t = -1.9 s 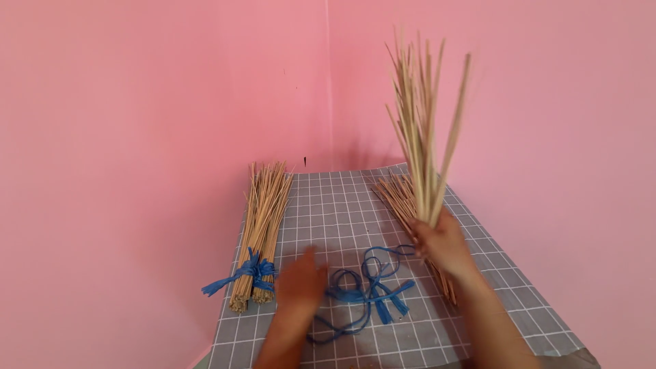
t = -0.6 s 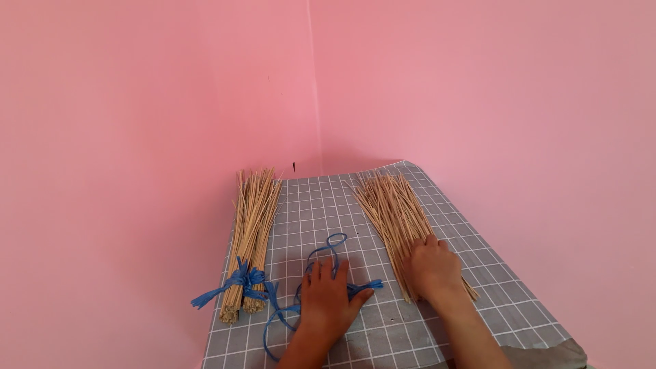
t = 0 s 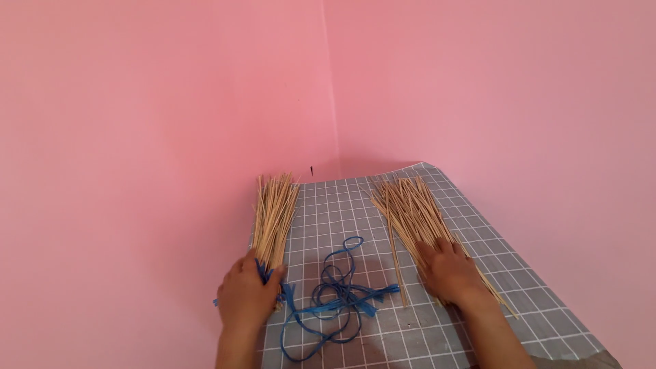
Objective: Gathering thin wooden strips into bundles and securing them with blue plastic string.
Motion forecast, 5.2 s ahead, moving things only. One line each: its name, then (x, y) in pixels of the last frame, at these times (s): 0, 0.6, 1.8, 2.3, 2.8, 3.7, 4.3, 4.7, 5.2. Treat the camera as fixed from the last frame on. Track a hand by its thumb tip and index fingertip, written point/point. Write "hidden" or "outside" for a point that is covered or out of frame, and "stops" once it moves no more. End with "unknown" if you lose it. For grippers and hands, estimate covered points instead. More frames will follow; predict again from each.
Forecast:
pile of loose wooden strips: (424, 234) (432, 234) (436, 230) (439, 240) stops
bundle of thin wooden strips: (268, 238) (272, 235) (268, 222) (330, 185) (373, 199) (353, 203) (347, 201) (349, 205) (356, 209)
blue plastic string tie: (262, 272) (265, 266) (253, 264) (312, 261) (344, 266) (351, 255) stops
left hand: (282, 266)/(255, 253) (279, 270)/(255, 261) (262, 260)/(250, 248) (273, 241)/(313, 233) (354, 260)/(359, 243) (359, 274)/(348, 241) (363, 276)/(340, 249) stops
right hand: (422, 270)/(422, 243) (421, 259)/(434, 237) (430, 251)/(436, 231) (387, 249)/(387, 231) (361, 257)/(358, 240) (367, 268)/(361, 263) (367, 267)/(363, 260) stops

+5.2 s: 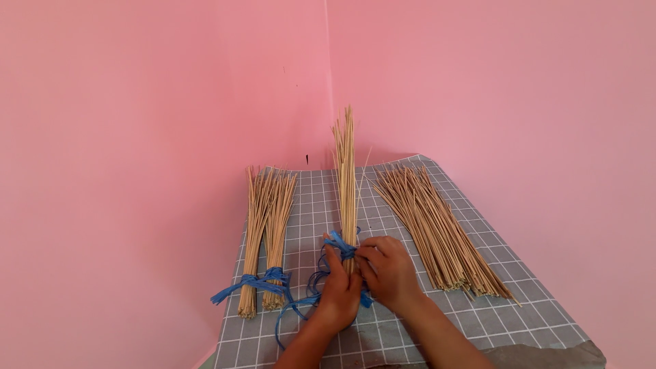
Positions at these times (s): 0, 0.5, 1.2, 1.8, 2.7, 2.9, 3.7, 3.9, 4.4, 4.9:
bundle of thin wooden strips: (346, 203) (354, 207) (341, 200) (369, 175) (406, 173) (407, 175) (412, 177) (407, 176) (409, 178) (392, 186)
blue plastic string tie: (346, 250) (352, 250) (341, 247) (352, 265) (347, 263) (351, 265) (354, 264) (346, 268) (343, 272) (352, 281)
left hand: (355, 275)/(329, 243) (351, 269)/(324, 238) (342, 261)/(318, 232) (304, 249)/(314, 239) (356, 274)/(339, 240) (353, 266)/(354, 250) (348, 265)/(343, 251) (360, 271)/(355, 254) (354, 265)/(356, 252) (369, 277)/(373, 276)
right hand: (358, 261)/(357, 254) (368, 248)/(368, 247) (414, 219)/(389, 230) (354, 241)/(347, 224) (369, 239)/(364, 223) (369, 240)/(364, 224) (371, 239)/(369, 229) (367, 242)/(364, 230) (368, 240)/(365, 233) (365, 241)/(358, 228)

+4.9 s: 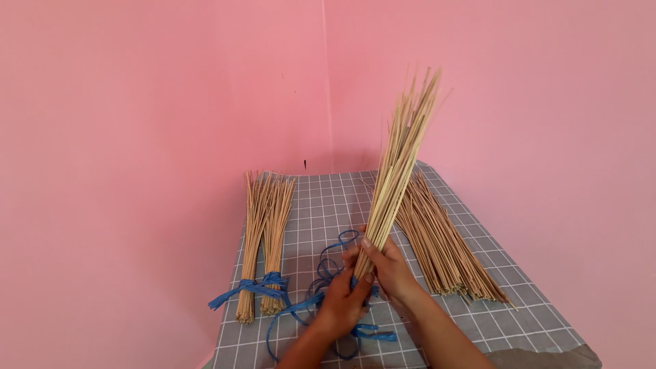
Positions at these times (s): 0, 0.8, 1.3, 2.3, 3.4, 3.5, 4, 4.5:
bundle of thin wooden strips: (393, 188) (398, 213) (399, 234) hidden hidden hidden hidden hidden
bundle of thin wooden strips: (275, 240) (275, 240) (275, 240) (279, 231) (278, 222) (273, 222) (266, 216) (289, 195)
tangle of blue plastic string: (324, 290) (324, 290) (324, 290) (328, 293) (336, 288) stops
blue plastic string tie: (353, 282) (351, 277) (366, 270) (361, 263) hidden hidden hidden hidden
left hand: (369, 277)/(373, 277) (365, 278)/(353, 266) (366, 276)/(355, 258) (283, 264)/(273, 262) (276, 243)/(264, 229) (272, 249)/(262, 230) (252, 247)/(259, 213) (294, 265)/(298, 211)
right hand: (366, 242)/(359, 229) (405, 246)/(413, 239) (404, 253)/(413, 237) (329, 319)/(322, 290) (337, 297)/(334, 273) (337, 298)/(334, 273) (337, 297)/(333, 273) (341, 267)/(338, 259)

